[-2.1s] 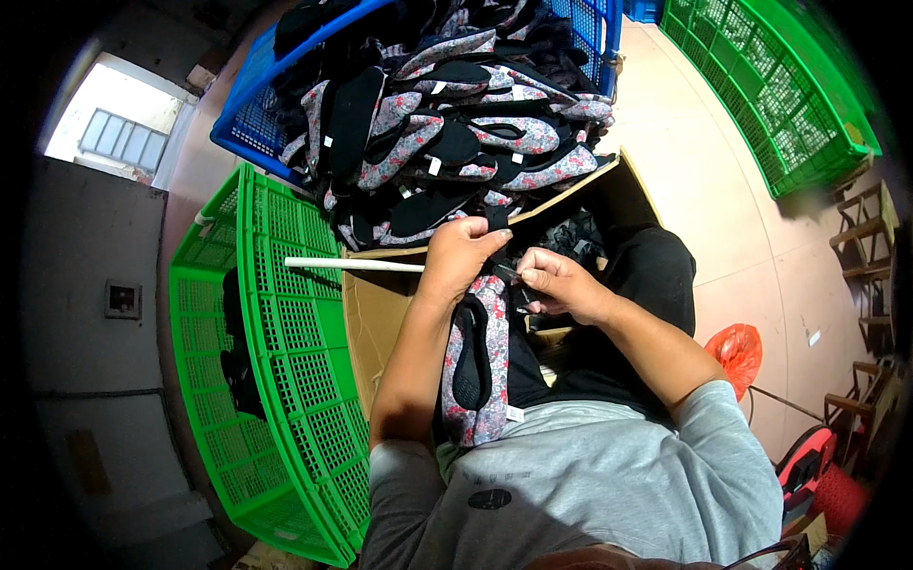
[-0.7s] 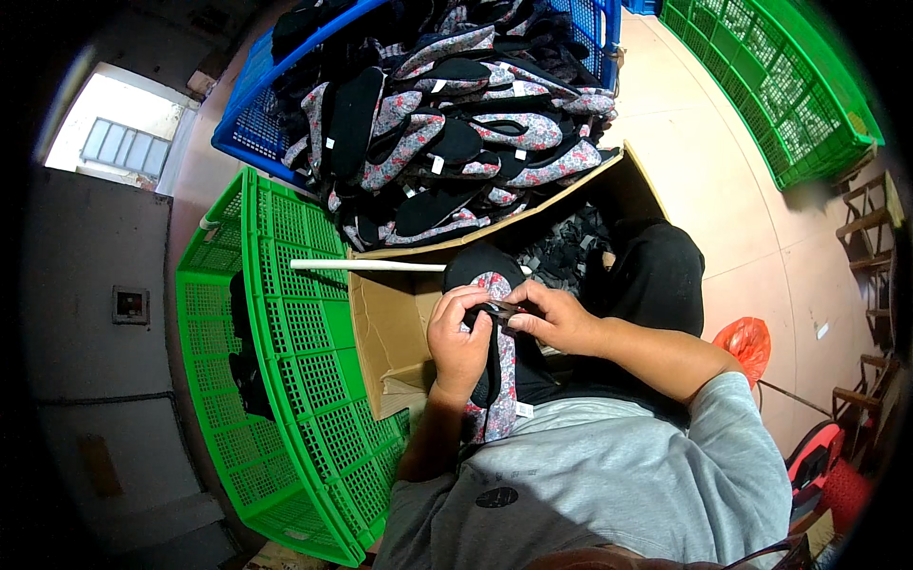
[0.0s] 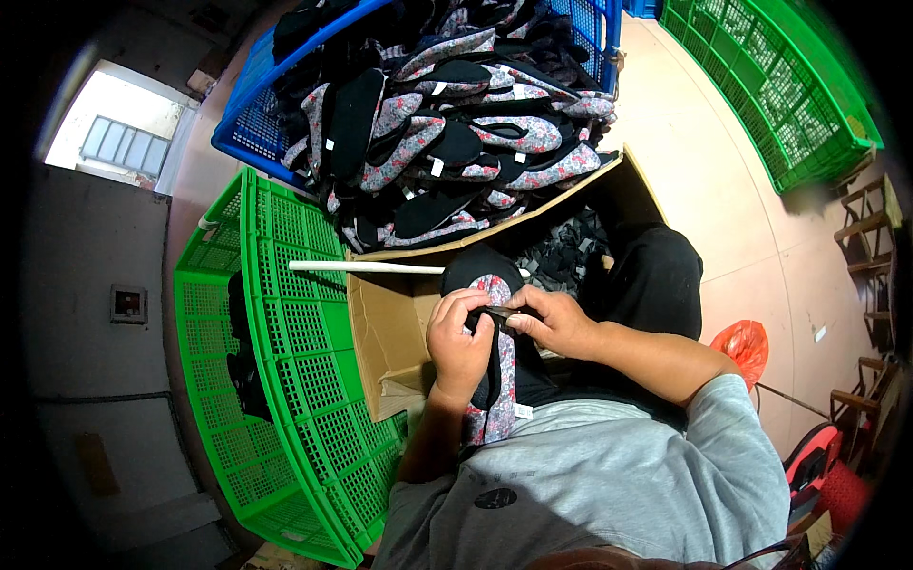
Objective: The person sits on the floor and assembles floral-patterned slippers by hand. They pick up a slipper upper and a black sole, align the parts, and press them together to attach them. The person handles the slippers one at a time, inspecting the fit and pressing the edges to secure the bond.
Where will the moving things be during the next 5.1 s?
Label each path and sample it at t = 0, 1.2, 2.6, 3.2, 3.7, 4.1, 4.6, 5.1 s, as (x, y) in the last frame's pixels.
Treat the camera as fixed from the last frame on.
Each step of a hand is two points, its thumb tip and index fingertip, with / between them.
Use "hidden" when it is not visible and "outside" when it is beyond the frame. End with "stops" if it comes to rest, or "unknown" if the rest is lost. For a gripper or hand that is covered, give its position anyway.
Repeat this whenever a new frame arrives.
floral slipper with black sole: (494, 363) (491, 360) (514, 360) (521, 362) (518, 356) (528, 354) stops
small black thread snips: (501, 312) (517, 302) (547, 262) (544, 278) (540, 273) (539, 276) stops
left hand: (485, 314)/(485, 303) (465, 334)/(467, 324) (508, 347)/(507, 308) (511, 334)/(525, 313) (502, 334)/(515, 311) (514, 335)/(526, 315) stops
right hand: (511, 325)/(513, 308) (515, 323)/(510, 290) (531, 288)/(529, 283) (527, 301)/(535, 300) stops

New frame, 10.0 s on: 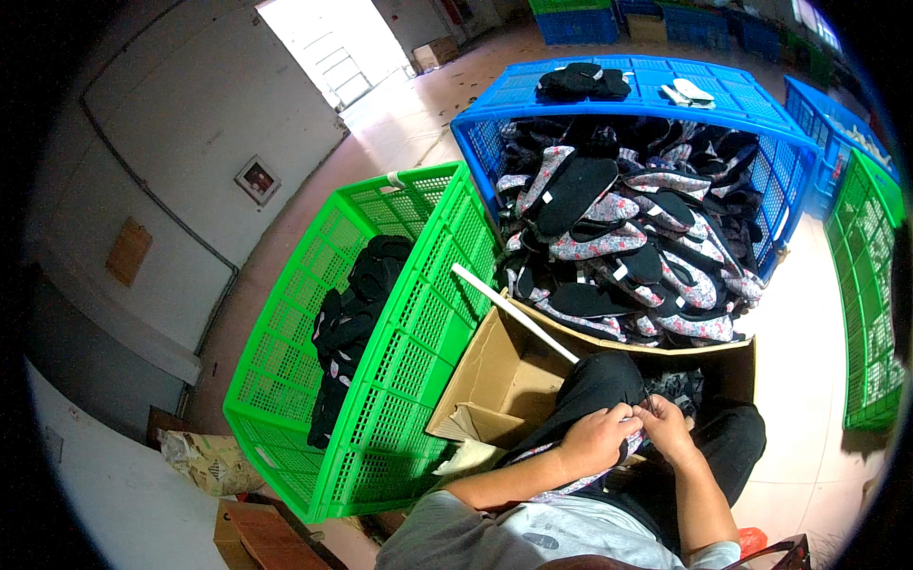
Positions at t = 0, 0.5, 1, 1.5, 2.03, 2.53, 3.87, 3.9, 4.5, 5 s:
floral slipper with black sole: (622, 455) (623, 455) (622, 454) (599, 460) (589, 449) (587, 430) (588, 458) (589, 457) (600, 453) (586, 447)
small black thread snips: hidden hidden hidden (658, 391) (648, 395) (637, 392) (630, 394) (630, 394) (647, 401) (644, 399)
left hand: (622, 435)/(638, 426) (623, 435)/(638, 425) (620, 434)/(636, 424) (600, 442)/(627, 431) (585, 421)/(609, 411) (601, 387)/(617, 364) (596, 401)/(611, 389) (595, 402)/(609, 389) (608, 407)/(620, 410) (561, 381)/(602, 394)
right hand: (636, 410)/(637, 415) (637, 410)/(638, 415) (635, 410)/(636, 414) (648, 403)/(643, 411) (648, 403)/(648, 398) (610, 419)/(635, 374) (630, 414)/(630, 393) (630, 414)/(629, 393) (632, 424)/(623, 408) (602, 426)/(590, 424)

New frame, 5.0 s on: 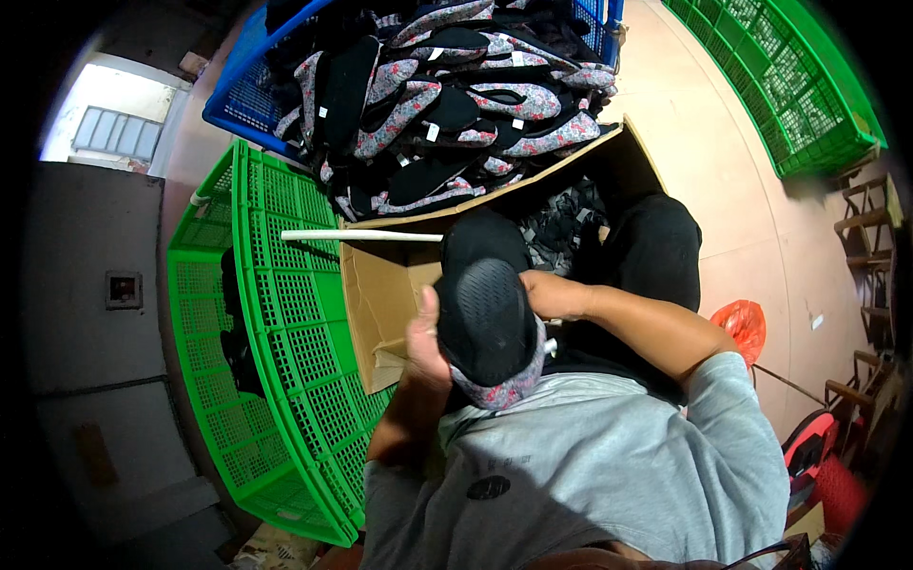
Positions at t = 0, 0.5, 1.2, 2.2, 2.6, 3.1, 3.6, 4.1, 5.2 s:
floral slipper with black sole: (494, 331) (409, 280) (458, 281) (483, 288) stops
small black thread snips: (521, 249) (520, 246) (541, 240) (538, 251) (537, 254) (538, 254) (525, 247) (513, 259) (521, 252)
left hand: (415, 285)/(468, 270) (343, 310)/(348, 264) (394, 287)/(377, 268) (492, 232)/(489, 232) (506, 258)/(502, 251) (494, 232)/(492, 232) stops
right hand: (500, 298)/(488, 302) (505, 266)/(496, 267) (519, 271)/(517, 247) (526, 286)/(526, 256) (526, 290)/(525, 261) (525, 288)/(525, 263) (533, 250)/(529, 249) (527, 261)/(523, 259) (532, 252)/(529, 257)

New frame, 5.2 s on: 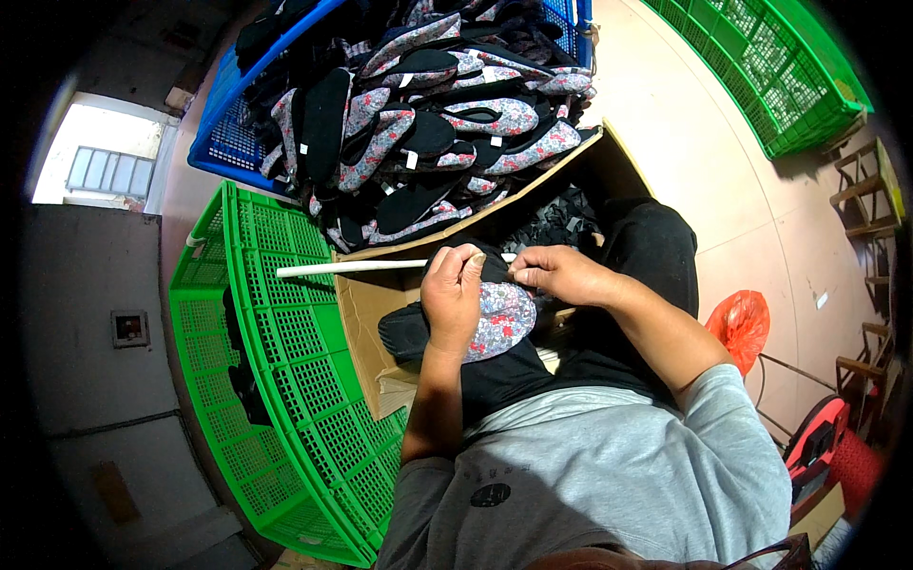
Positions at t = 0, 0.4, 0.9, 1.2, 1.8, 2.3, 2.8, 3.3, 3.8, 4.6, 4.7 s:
floral slipper with black sole: (474, 319) (474, 319) (473, 320) (472, 318) (485, 337) stops
small black thread snips: (506, 275) (532, 215) (522, 260) (511, 260) (519, 247) (524, 246) (525, 248) (489, 291) (484, 288) stops
left hand: (479, 257)/(477, 257) (477, 254)/(478, 233) (459, 259)/(461, 247) (479, 282)/(472, 266) (483, 336)/(468, 297) (474, 313)/(457, 288) (476, 309)/(455, 288) (471, 305)/(454, 285) (455, 292)/(451, 292) stops
right hand: (517, 274)/(515, 279) (538, 220)/(527, 218) (512, 284)/(511, 264) (508, 289)/(499, 277) (510, 268)/(509, 274) (515, 266)/(511, 260) (516, 258)/(516, 241) (500, 296)/(496, 281) (496, 291)/(498, 281) (488, 302)/(496, 282) (488, 302)/(497, 282)

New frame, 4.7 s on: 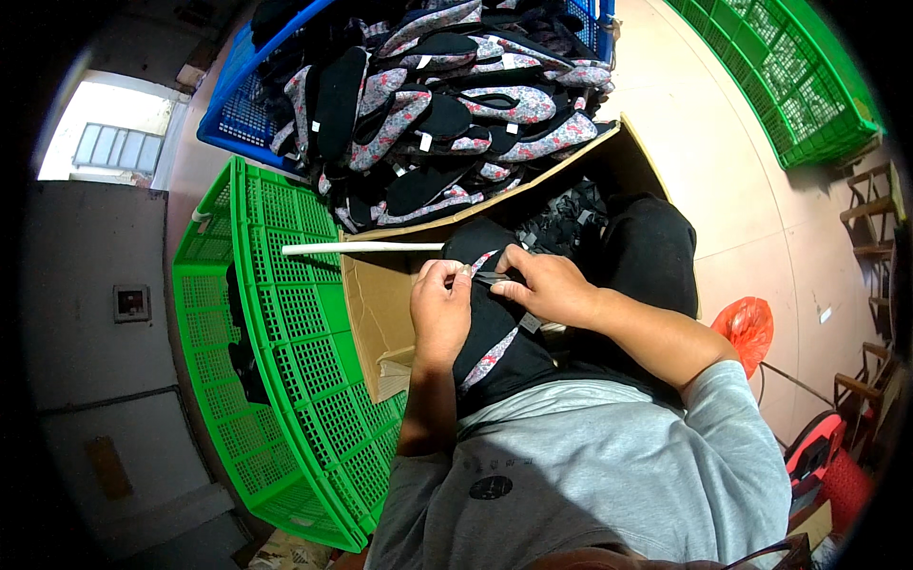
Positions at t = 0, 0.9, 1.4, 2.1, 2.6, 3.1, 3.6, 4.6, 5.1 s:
floral slipper with black sole: (486, 325) (489, 323) (474, 316) (467, 307) (457, 317) (440, 270) (449, 261) (536, 256) (497, 285)
small black thread snips: (491, 278) (489, 277) (496, 276) (471, 249) (471, 251) (528, 214) (553, 217) (573, 235) (533, 300)
left hand: (463, 270)/(461, 272) (467, 270)/(462, 272) (476, 224)/(466, 229) (455, 245)/(449, 219) (446, 312)/(435, 290) (426, 320)/(435, 302) (457, 313)/(467, 298) (513, 264)/(533, 256) (465, 299)/(478, 300)
right hand: (497, 289)/(507, 269) (496, 286)/(506, 269) (488, 298)/(492, 259) (475, 267)/(472, 253) (477, 270)/(472, 259) (524, 220)/(509, 236) (531, 231)/(524, 230) (580, 289)/(572, 257) (524, 329)/(512, 306)

